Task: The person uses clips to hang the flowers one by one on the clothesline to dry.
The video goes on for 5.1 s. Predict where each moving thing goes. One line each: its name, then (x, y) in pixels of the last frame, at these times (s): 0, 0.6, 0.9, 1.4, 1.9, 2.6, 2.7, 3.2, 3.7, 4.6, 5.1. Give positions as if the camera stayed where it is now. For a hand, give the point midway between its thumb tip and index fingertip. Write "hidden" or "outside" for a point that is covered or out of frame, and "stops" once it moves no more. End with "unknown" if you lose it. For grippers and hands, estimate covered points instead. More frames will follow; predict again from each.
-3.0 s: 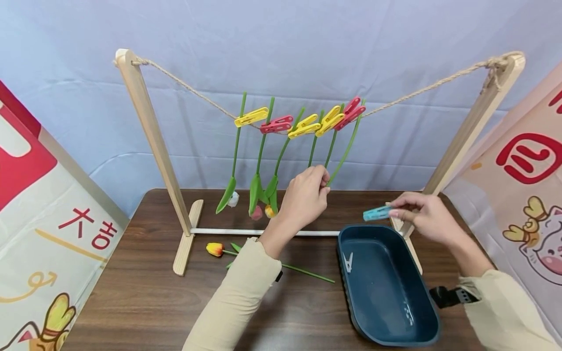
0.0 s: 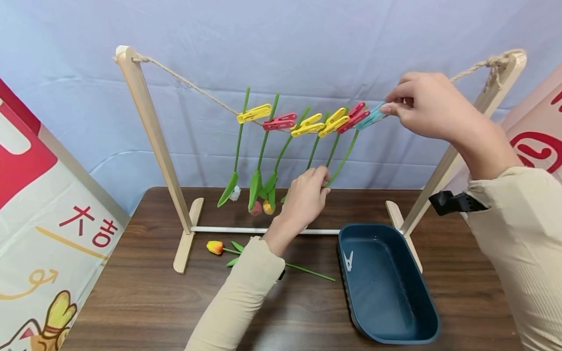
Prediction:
white clothespin: (349, 261) (349, 261) (349, 261) (349, 261) (349, 261) (351, 259) (352, 260) (358, 239) (334, 222) (324, 221) (326, 215)
left hand: (336, 185) (329, 187) (326, 194) (318, 200) (313, 207) (308, 214) (308, 214) (309, 219) (326, 226) (322, 225) (322, 217)
right hand: (391, 107) (409, 132) (414, 161) (381, 230) (365, 246) (367, 255) (368, 256) (380, 235) (361, 217) (346, 219) (344, 214)

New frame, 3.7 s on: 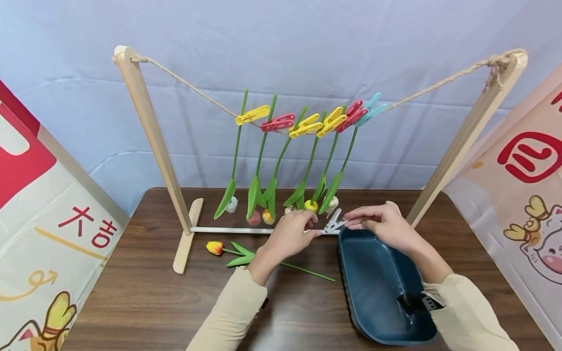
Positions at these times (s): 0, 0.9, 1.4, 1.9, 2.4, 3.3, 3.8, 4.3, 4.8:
white clothespin: (334, 223) (323, 222) (326, 216) (327, 217) (349, 214) (370, 228) (373, 230) (377, 233) (379, 231)
orange-yellow tulip: (270, 260) (270, 260) (270, 260) (270, 260) (270, 260) (270, 260) (267, 258) (300, 220) (342, 176)
left hand: (325, 227) (321, 227) (321, 219) (322, 219) (292, 250) (278, 258) (275, 254) (301, 222) (343, 181)
right hand: (359, 218) (345, 221) (343, 216) (346, 218) (368, 215) (389, 227) (392, 228) (396, 231) (397, 229)

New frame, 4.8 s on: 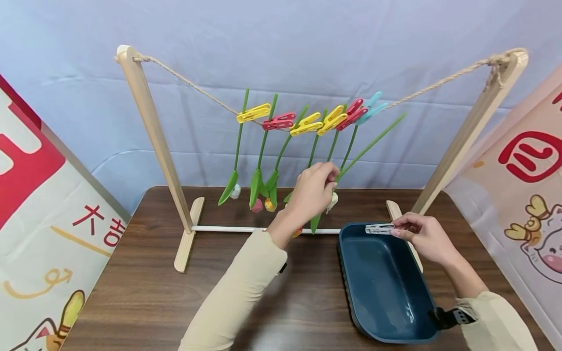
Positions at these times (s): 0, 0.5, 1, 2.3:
white clothespin: (379, 229) (387, 197) (411, 119) (397, 104)
right hand: (398, 228) (406, 196) (437, 118) (413, 97)

